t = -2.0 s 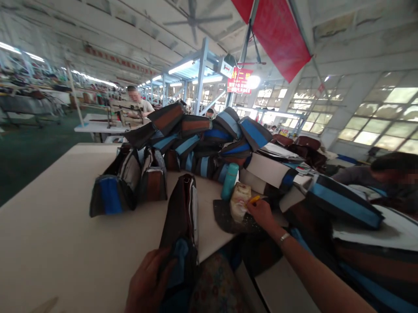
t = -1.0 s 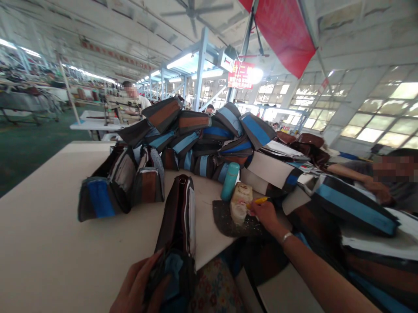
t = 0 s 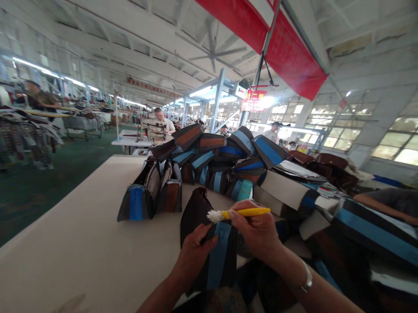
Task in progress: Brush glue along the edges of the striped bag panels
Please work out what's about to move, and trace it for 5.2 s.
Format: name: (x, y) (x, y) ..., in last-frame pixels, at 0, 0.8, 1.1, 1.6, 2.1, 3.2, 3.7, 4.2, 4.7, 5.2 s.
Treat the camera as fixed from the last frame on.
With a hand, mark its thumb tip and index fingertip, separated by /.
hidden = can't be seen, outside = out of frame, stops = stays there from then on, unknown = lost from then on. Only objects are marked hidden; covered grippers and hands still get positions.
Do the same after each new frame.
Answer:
dark bag with light blue stripe: (208, 239) (208, 239) (209, 239) (205, 232) (206, 231) (194, 254) (186, 275) (184, 274) (179, 273) (140, 269)
yellow-handled glue brush: (238, 214) (247, 225) (258, 221) (261, 212) (242, 223) (211, 278) (214, 233) (205, 225) (208, 225) (240, 241)
left hand: (217, 236)/(221, 227) (216, 235)/(219, 226) (219, 238)/(220, 234) (221, 244)/(225, 236) (227, 245)/(230, 248) (167, 250)/(172, 247) (170, 257)/(172, 241) (171, 246)/(179, 235) (154, 246)/(160, 235) (98, 257)/(90, 253)
right hand: (233, 212)/(232, 216) (244, 225)/(244, 228) (249, 221)/(248, 223) (252, 211)/(251, 215) (240, 220)/(245, 227) (219, 252)/(218, 263) (220, 221)/(222, 232) (194, 226)/(190, 228) (204, 225)/(201, 225) (244, 234)/(246, 246)

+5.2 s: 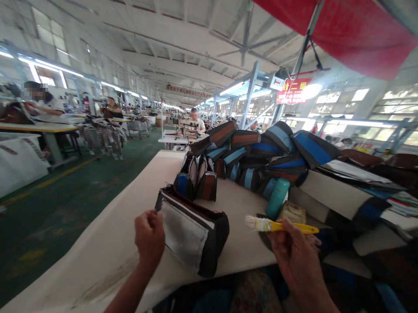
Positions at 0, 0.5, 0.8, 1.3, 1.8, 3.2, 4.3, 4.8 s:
dark bag with light blue stripe: (192, 231) (190, 226) (190, 229) (190, 230) (191, 233) (188, 231) (216, 248) (219, 256)
yellow-handled glue brush: (280, 226) (274, 230) (241, 219) (230, 216) (251, 217) (227, 245) (231, 259) (252, 213)
left hand: (167, 215)/(161, 212) (214, 235)/(212, 228) (210, 239)/(210, 231) (208, 240)/(208, 233) (201, 238)/(202, 230) (216, 252)/(215, 258) (200, 246)/(202, 227) (204, 227)/(207, 234)
right hand: (284, 220)/(285, 231) (276, 221)/(275, 225) (241, 212)/(241, 216) (231, 207)/(232, 213) (239, 215)/(240, 219) (223, 243)/(225, 250) (245, 239)/(241, 248) (249, 207)/(249, 211)

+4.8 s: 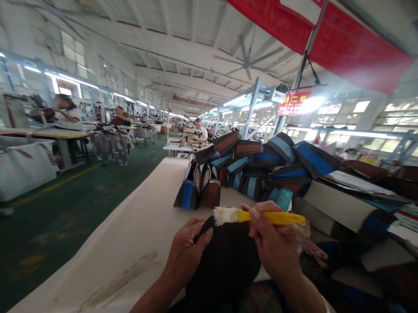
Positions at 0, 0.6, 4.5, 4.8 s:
dark bag with light blue stripe: (225, 259) (223, 260) (197, 179) (197, 179)
yellow-handled glue brush: (256, 217) (247, 225) (296, 227) (296, 227)
right hand: (253, 211)/(254, 215) (233, 224)/(231, 227) unknown

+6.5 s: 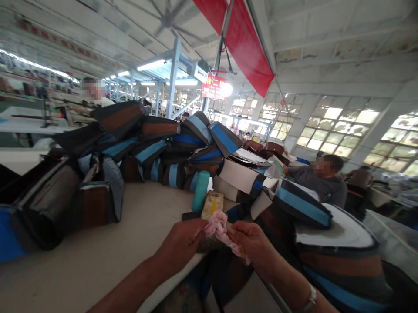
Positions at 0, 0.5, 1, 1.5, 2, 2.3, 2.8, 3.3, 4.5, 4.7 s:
pink cloth: (222, 230) (204, 250) (214, 272) (214, 279) (174, 294) (167, 304) outside (144, 303) hidden hidden
left hand: (206, 229)/(207, 239) (168, 257)/(165, 271) (187, 268)/(190, 239) (204, 295)/(201, 293) (146, 266)/(144, 275) (138, 276)/(134, 291) outside/(144, 312) outside unknown
right hand: (228, 229)/(234, 244) (235, 233)/(238, 246) (230, 245)/(228, 250) (219, 251)/(209, 256) (182, 283)/(183, 276) (177, 287)/(182, 274) outside (149, 312)/outside outside outside

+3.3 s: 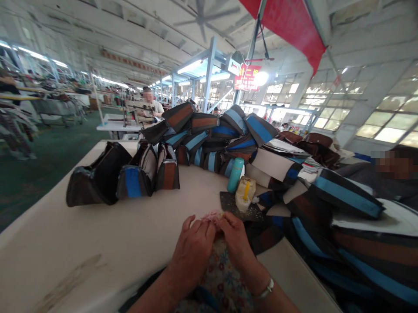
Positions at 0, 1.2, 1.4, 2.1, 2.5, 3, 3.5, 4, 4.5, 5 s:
pink cloth: (211, 218) (178, 281) (173, 310) outside outside outside (123, 304) (192, 254) (229, 229) (245, 201)
left hand: (210, 235)/(216, 231) (179, 258)/(186, 272) (169, 282)/(176, 286) outside unknown
right hand: (217, 218)/(218, 228) (204, 246)/(194, 247) (207, 259)/(197, 263) (216, 301)/outside (264, 274)/(265, 287) outside (162, 278)/(161, 281) (213, 231)/(215, 245) (244, 222)/(245, 227) (254, 197)/(256, 199)

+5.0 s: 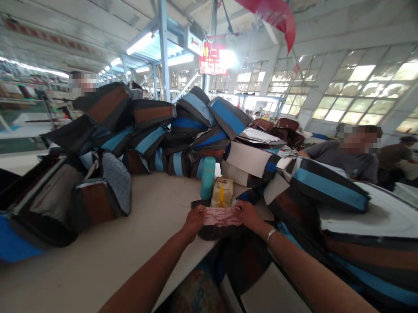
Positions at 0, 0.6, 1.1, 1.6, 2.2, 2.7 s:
pink cloth: (221, 217) (220, 208) stops
left hand: (209, 207)/(208, 211) (213, 197)/(208, 198) (217, 202)/(220, 204) (222, 214)/(220, 205) (221, 224)/(218, 201) (206, 208)/(205, 202)
right hand: (232, 208)/(235, 211) (230, 202)/(231, 203) (226, 210)/(222, 205) (223, 218)/(222, 202) (223, 221)/(225, 204) (234, 202)/(233, 204)

